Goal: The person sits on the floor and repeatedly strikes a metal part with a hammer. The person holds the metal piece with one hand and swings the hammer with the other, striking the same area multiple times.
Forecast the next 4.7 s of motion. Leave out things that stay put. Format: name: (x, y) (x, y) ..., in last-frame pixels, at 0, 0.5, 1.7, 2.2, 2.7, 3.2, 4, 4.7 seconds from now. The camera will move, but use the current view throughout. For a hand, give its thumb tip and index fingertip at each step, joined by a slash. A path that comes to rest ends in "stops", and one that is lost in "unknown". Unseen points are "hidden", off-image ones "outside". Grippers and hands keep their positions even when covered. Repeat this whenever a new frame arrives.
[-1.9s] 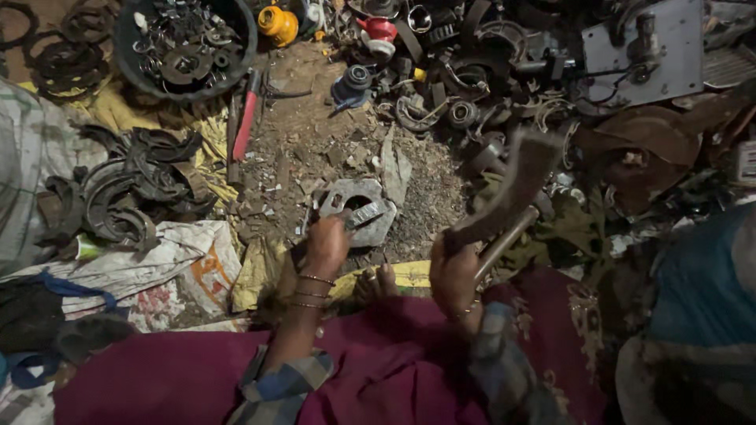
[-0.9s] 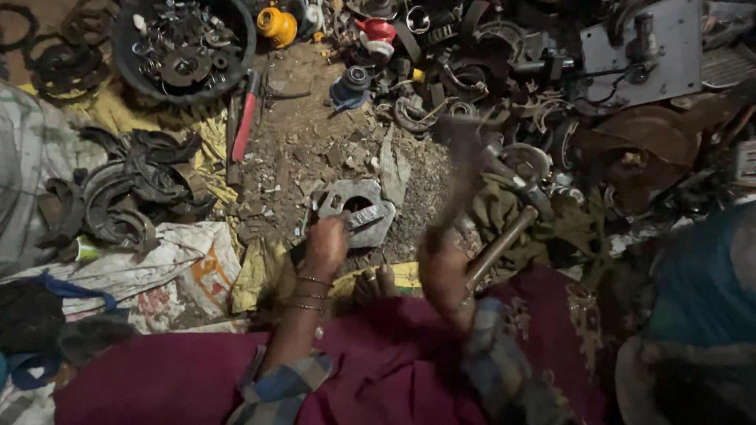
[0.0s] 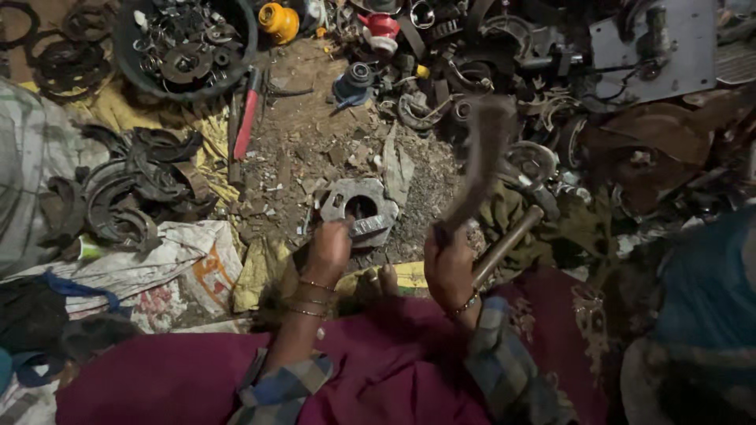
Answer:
curved machete blade: (475, 183) (473, 181) (400, 195) (494, 217) (465, 218) (411, 220) (389, 231) (420, 219)
curved metal brake shoe: (367, 224) (365, 224) (354, 214) (360, 218) (365, 218) (366, 214) (351, 220) (230, 153)
left hand: (345, 231)/(350, 226) (343, 230)/(346, 228) (333, 230)/(332, 232) (353, 236)/(347, 229) (348, 231)/(348, 235) (347, 230)/(346, 233) (347, 238)/(344, 225) (254, 183)/(254, 183)
right hand: (426, 236)/(436, 231) (424, 240)/(434, 230) (468, 272)/(473, 266) (479, 276)/(481, 268) (425, 261)/(432, 253) (419, 272)/(427, 265) (409, 274)/(417, 254) (419, 261)/(427, 245)

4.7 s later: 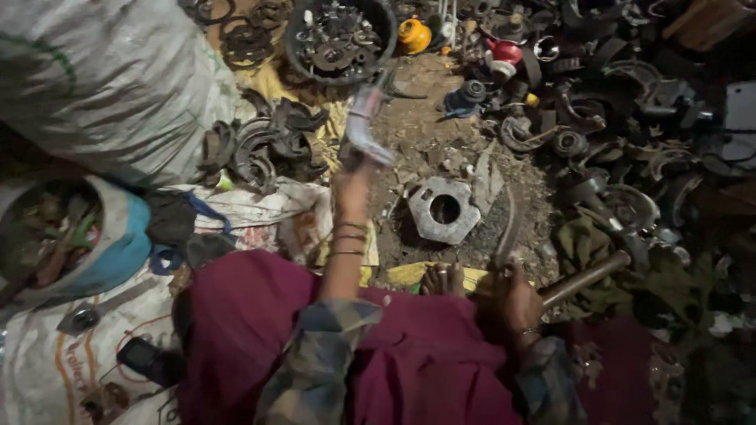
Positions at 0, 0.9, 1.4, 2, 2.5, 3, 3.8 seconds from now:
wooden-handled hammer: (605, 267) (605, 267) (605, 267) (605, 267) (605, 267) (613, 267) (625, 263)
curved metal brake shoe: (520, 142) (520, 142) (527, 131) (534, 148) (465, 221) (464, 227) (472, 219)
left hand: (370, 162)/(369, 163) (524, 186)/(523, 173) (534, 153)/(530, 147) (515, 131)/(518, 136) (446, 214)/(449, 208) (449, 239)/(453, 210) (460, 239)/(461, 223)
right hand: (497, 279)/(509, 266) (581, 257)/(593, 253) (583, 253)/(596, 240) (571, 260)/(577, 253) (575, 266)/(582, 262) (592, 272)/(614, 276) (656, 256)/(623, 247)

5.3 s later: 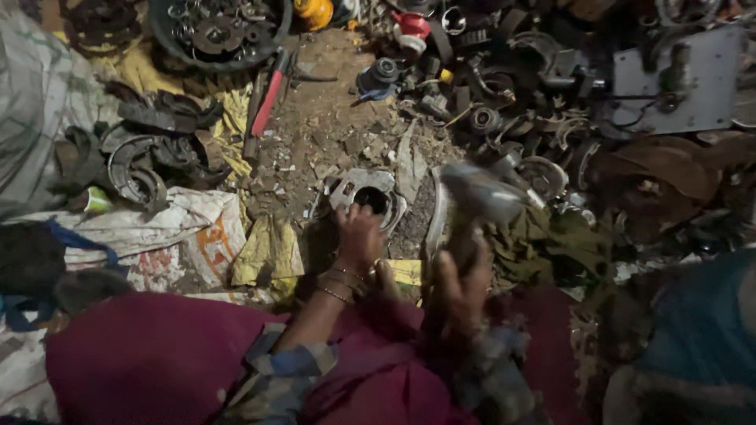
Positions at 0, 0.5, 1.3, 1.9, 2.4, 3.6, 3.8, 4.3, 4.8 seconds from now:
wooden-handled hammer: (475, 213) (439, 211) (528, 189) (497, 190) (444, 206) (431, 212) (507, 188) (446, 215) (428, 216)
curved metal brake shoe: (387, 213) (388, 214) (389, 209) (389, 204) (386, 205) (394, 198) (391, 193) (391, 197) (390, 189)
left hand: (385, 232)/(380, 225) (374, 233)/(374, 230) (382, 231)/(379, 226) (385, 225)/(382, 219) (382, 241)/(377, 217) (387, 228)/(385, 220) (385, 228)/(390, 216) (382, 215)/(385, 204) (387, 223)/(387, 219)
right hand: (443, 254)/(463, 233) (426, 243)/(439, 220) (477, 233)/(494, 214) (458, 236)/(468, 224) (429, 245)/(450, 226) (419, 247)/(439, 228) (468, 231)/(479, 220) (430, 236)/(441, 228) (415, 258)/(426, 224)

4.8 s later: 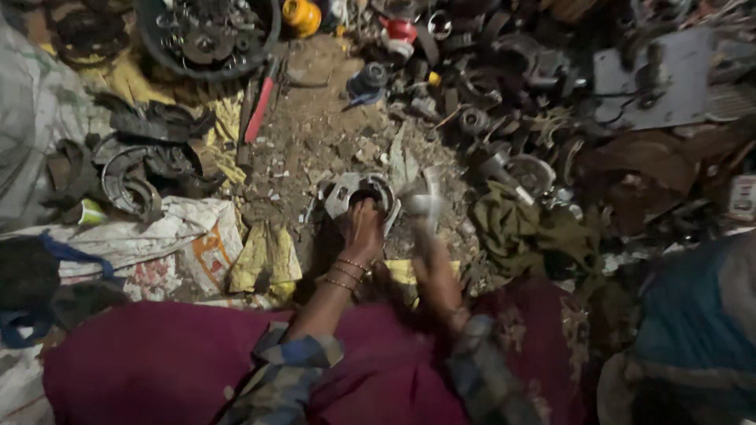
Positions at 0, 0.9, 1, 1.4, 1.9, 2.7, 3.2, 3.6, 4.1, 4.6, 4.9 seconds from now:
wooden-handled hammer: (421, 217) (483, 196) (564, 227) (436, 215) (404, 222) (443, 213) (469, 228) (468, 228) (464, 225) (453, 204) (505, 184)
curved metal brake shoe: (382, 192) (377, 192) (384, 191) (384, 193) (376, 187) (379, 188) (380, 214) (378, 203) stops
left hand: (379, 226)/(379, 222) (375, 219)/(375, 216) (374, 219)/(374, 217) (377, 214)/(378, 209) (376, 211)/(375, 206) (376, 225)/(371, 223) (386, 204)/(379, 193) (384, 215)/(358, 189) (376, 227)/(377, 220) (376, 222)/(376, 224) (375, 228)/(375, 230)
right hand: (410, 259)/(419, 225) (451, 245)/(470, 223) (491, 247)/(511, 225) (423, 251)/(436, 235) (402, 260)/(418, 237) (431, 259)/(446, 245) (454, 245)/(453, 247) (451, 243)/(452, 246) (446, 253)/(449, 247) (428, 242)/(444, 220) (462, 234)/(473, 218)

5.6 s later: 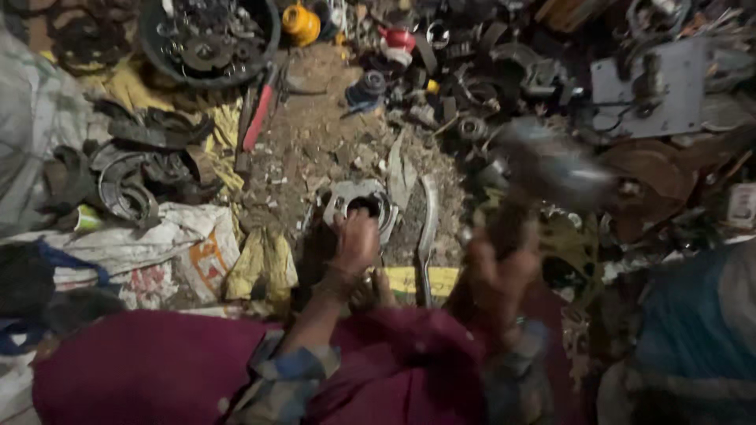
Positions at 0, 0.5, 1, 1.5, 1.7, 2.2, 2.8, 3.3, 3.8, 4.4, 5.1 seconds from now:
wooden-handled hammer: (534, 191) (452, 201) (414, 229) (561, 246) (431, 240) (467, 224) (580, 243) (592, 226) (461, 205) (442, 226) (457, 212)
left hand: (374, 232)/(373, 233) (373, 238)/(374, 237) (371, 239)/(375, 236) (377, 236)/(376, 233) (376, 234)/(375, 233) (383, 234)/(381, 230) (376, 230)/(376, 232) (380, 234)/(379, 229) (380, 230)/(380, 229) (380, 233)/(380, 226) (381, 227)/(383, 220)
right hand: (479, 241)/(500, 222) (434, 245)/(449, 226) (405, 269)/(423, 241) (464, 248)/(482, 237) (417, 276)/(437, 255) (430, 262)/(446, 240) (461, 248)/(464, 234) (499, 236)/(516, 233) (437, 253)/(457, 231) (425, 266)/(444, 244) (435, 258)/(451, 243)

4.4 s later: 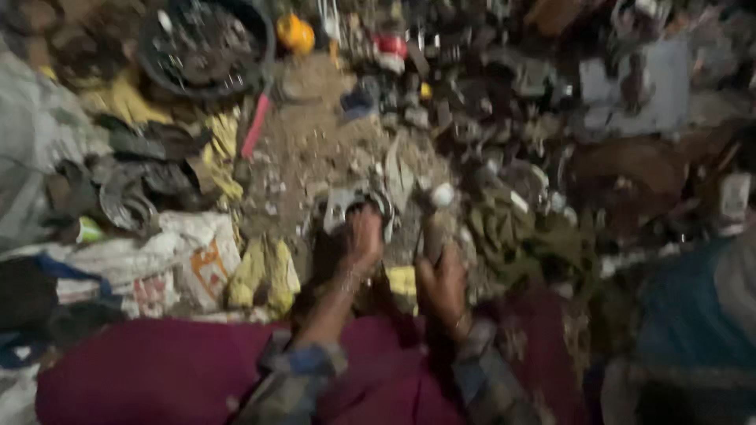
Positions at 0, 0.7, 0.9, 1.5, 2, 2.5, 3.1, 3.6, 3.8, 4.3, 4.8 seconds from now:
wooden-handled hammer: (437, 216) (451, 202) (595, 218) (523, 192) (431, 207) (403, 220) (414, 217) (589, 226) (406, 217) (537, 202) (597, 183)
curved metal brake shoe: (378, 204) (375, 189) (376, 187) (374, 186) (371, 188) (368, 188) (374, 197) (374, 204) stops
left hand: (376, 225)/(376, 219) (377, 220)/(379, 213) (369, 221)/(373, 216) (369, 223)/(367, 225) (366, 216)/(368, 211) (365, 227)/(365, 224) (359, 208)/(357, 204) (357, 228)/(360, 227) (360, 229)/(365, 228) (357, 226)/(360, 224) (351, 231)/(361, 229)
right hand: (421, 256)/(439, 234) (430, 248)/(446, 233) (492, 231)/(515, 225) (464, 240)/(473, 234) (416, 256)/(436, 227) (393, 263)/(406, 235) (406, 256)/(417, 231) (464, 238)/(490, 225) (404, 258)/(418, 242) (443, 235)/(465, 217) (494, 218)/(512, 211)

